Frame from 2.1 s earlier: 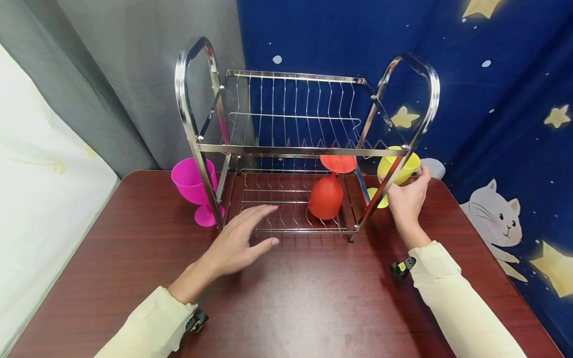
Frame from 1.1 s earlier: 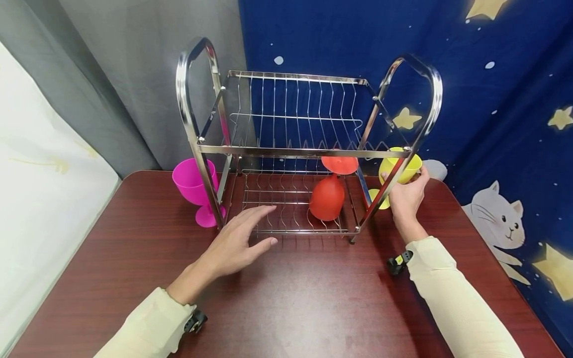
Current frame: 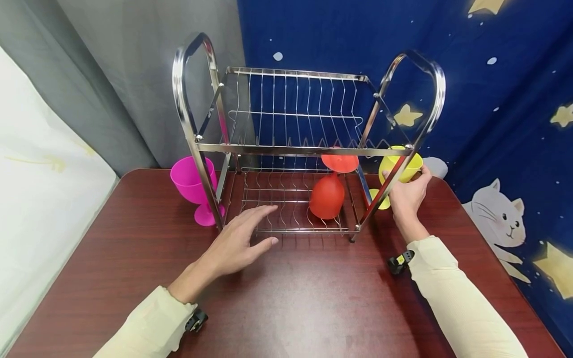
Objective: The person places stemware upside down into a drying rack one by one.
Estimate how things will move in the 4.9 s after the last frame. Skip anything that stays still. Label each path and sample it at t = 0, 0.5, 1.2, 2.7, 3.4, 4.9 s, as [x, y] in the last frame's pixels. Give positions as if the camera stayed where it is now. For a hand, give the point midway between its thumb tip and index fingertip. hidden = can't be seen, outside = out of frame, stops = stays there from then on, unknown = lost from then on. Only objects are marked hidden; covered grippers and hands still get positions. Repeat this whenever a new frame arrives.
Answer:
yellow plastic goblet: [397, 170] [398, 174] [398, 177] [391, 187] [393, 194] [405, 217]
right hand: [398, 166] [398, 169] [401, 172] [401, 179] [399, 183] [411, 204]

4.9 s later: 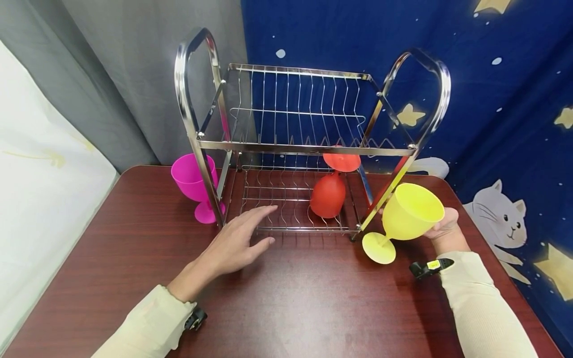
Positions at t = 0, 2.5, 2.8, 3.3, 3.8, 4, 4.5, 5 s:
yellow plastic goblet: [406, 218] hidden [380, 232] [365, 228] [349, 228] [344, 231] [336, 231] [327, 229]

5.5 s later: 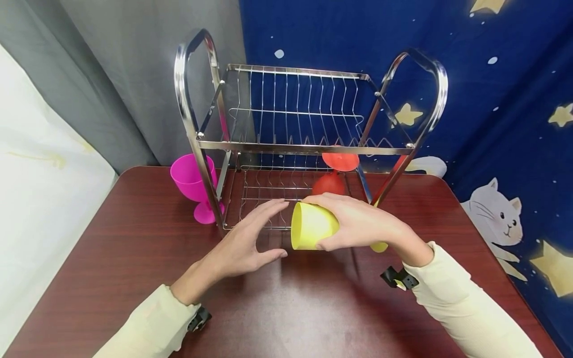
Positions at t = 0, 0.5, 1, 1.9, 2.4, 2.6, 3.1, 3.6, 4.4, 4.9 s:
yellow plastic goblet: [318, 228] [311, 229] [310, 231] [307, 234] [316, 237] [315, 239] [314, 239] [310, 234] [308, 228] [311, 224]
left hand: [282, 230] [284, 231] [290, 234] [287, 234] [283, 232] [283, 232] [280, 228] [275, 220] stops
right hand: [306, 225] [298, 228] [298, 229] [295, 232] [306, 225] [309, 226] [319, 220] [322, 221] [324, 230] [332, 218]

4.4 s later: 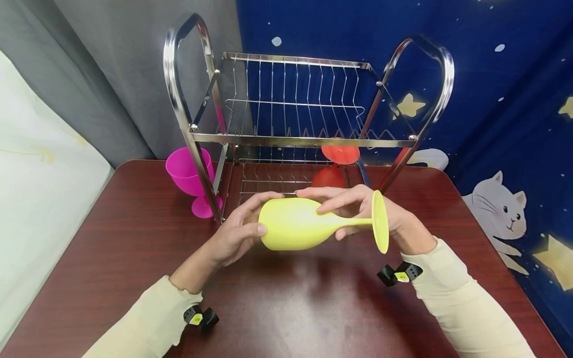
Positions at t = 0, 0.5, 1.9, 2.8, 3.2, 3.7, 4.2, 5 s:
yellow plastic goblet: [306, 224] [309, 220] [313, 207] [312, 191] [312, 189] [309, 189] [308, 188] [302, 185]
left hand: [270, 213] [271, 213] [271, 209] [258, 206] [232, 194] [212, 188] [197, 180] [196, 168]
right hand: [322, 226] [331, 214] [316, 200] [316, 188] [317, 190] [315, 191] [311, 191] [303, 187]

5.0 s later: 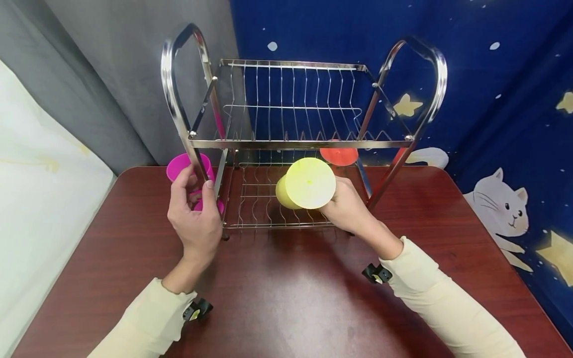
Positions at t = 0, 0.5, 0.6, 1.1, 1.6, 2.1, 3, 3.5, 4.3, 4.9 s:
left hand: [195, 173] [196, 175] [196, 175] [197, 175] [197, 175] [196, 175] [196, 175] [196, 175] [195, 179] [182, 177]
right hand: [302, 189] [297, 184] [297, 183] [295, 183] [294, 182] [293, 179] [289, 175] [289, 174] [290, 171] [296, 169]

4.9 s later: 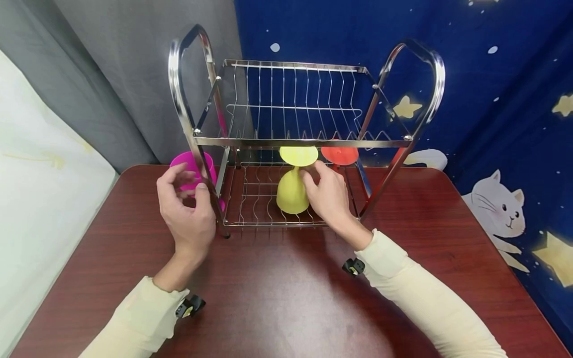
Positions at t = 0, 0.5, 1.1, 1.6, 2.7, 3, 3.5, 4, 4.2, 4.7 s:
left hand: [186, 174] [175, 172] [166, 172] [165, 174] [178, 177] [180, 177] [184, 173] [184, 172] [184, 173] [180, 176]
right hand: [297, 168] [301, 168] [307, 168] [311, 169] [331, 171] stops

